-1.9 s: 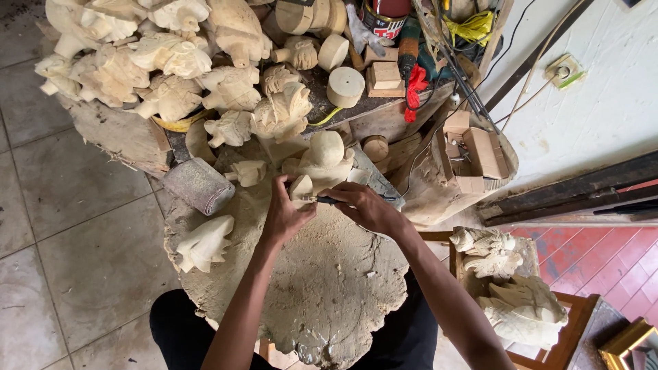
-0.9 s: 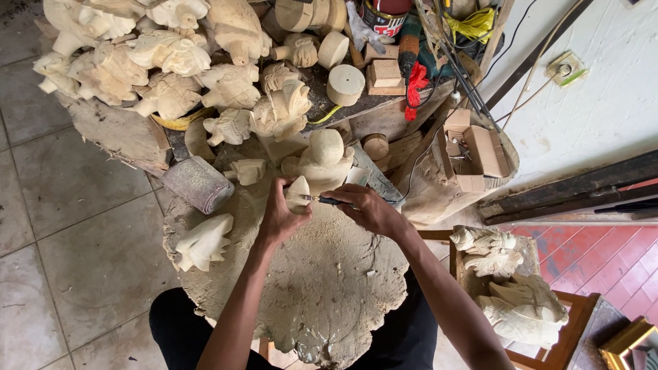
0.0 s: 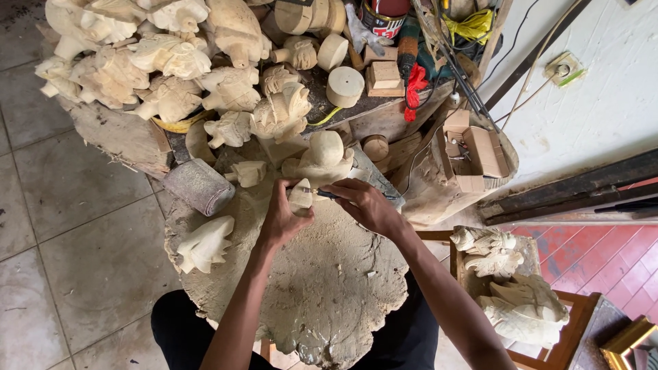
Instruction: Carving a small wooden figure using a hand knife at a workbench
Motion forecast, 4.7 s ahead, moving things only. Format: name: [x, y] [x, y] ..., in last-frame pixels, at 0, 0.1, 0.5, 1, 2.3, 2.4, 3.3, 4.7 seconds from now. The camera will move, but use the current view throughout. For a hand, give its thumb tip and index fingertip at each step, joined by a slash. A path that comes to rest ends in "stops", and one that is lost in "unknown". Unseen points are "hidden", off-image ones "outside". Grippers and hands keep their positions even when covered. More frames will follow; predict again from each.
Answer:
small carved wooden figure: [300, 196] [299, 197] [295, 196] [315, 196] [310, 190] stops
left hand: [315, 220]/[301, 187] [310, 218]/[295, 187] [295, 216]/[288, 183] [328, 208]/[313, 183] [327, 199]/[305, 180] [327, 197]/[305, 178] [320, 197]/[299, 183] [320, 198]/[300, 183]
right hand: [337, 199]/[322, 188] [337, 199]/[322, 185] [339, 198]/[326, 185] [341, 191]/[334, 176] [343, 201]/[337, 185] stops

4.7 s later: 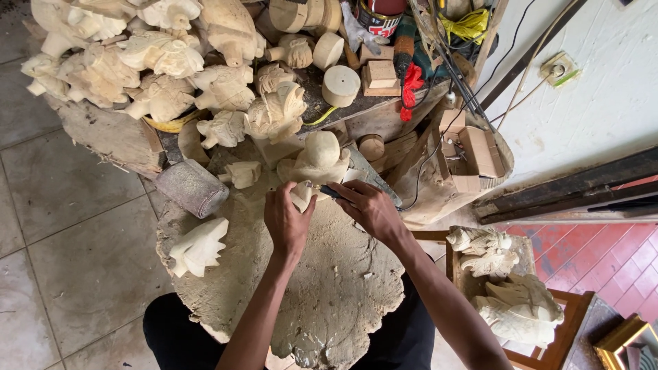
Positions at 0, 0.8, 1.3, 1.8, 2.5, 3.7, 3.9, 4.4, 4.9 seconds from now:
small carved wooden figure: [302, 195] [301, 195] [299, 194] [300, 194] [301, 197] [308, 224] [308, 223] [305, 219] [315, 226]
dark corded rotary carving tool: [335, 193] [330, 198] [344, 199] [340, 193] [343, 189] [342, 199] [341, 200] [351, 199] [354, 202]
left hand: [316, 199]/[295, 184] [314, 200]/[294, 184] [313, 200]/[292, 184] [317, 201]/[293, 185] [315, 200]/[292, 185] [325, 219]/[313, 209] [327, 223]/[317, 213] [306, 226]/[295, 204] [342, 200]/[302, 152]
right hand: [339, 201]/[329, 184] [336, 202]/[327, 189] [336, 204]/[335, 192] [344, 209]/[336, 182] [361, 216]/[334, 177] [347, 209]/[334, 193] [352, 210]/[333, 192] [356, 212]/[351, 194] [351, 212]/[351, 193]

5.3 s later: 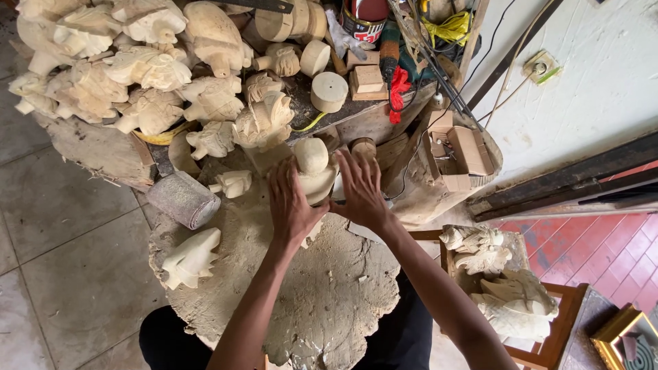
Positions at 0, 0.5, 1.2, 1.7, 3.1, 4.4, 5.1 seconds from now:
small carved wooden figure: [309, 232] [309, 232] [309, 232] [309, 232] [309, 232] [318, 187] [308, 181]
dark corded rotary carving tool: [346, 205] [363, 202] [363, 202] [363, 202] [363, 202] [351, 170] [341, 171]
large wooden carving with rounded top: [311, 171] [309, 169] [305, 168] [281, 174] [242, 196] stops
left hand: [329, 201]/[294, 160] [331, 198]/[292, 156] [332, 196]/[286, 153] [318, 200]/[259, 168] [273, 218]/[224, 193] [331, 202]/[307, 171] [319, 199]/[300, 169]
right hand: [327, 205]/[337, 152] [321, 199]/[328, 156] [310, 195]/[321, 154] [300, 192]/[293, 159] [269, 219]/[259, 182] [345, 184]/[349, 166] [345, 189]/[338, 161]

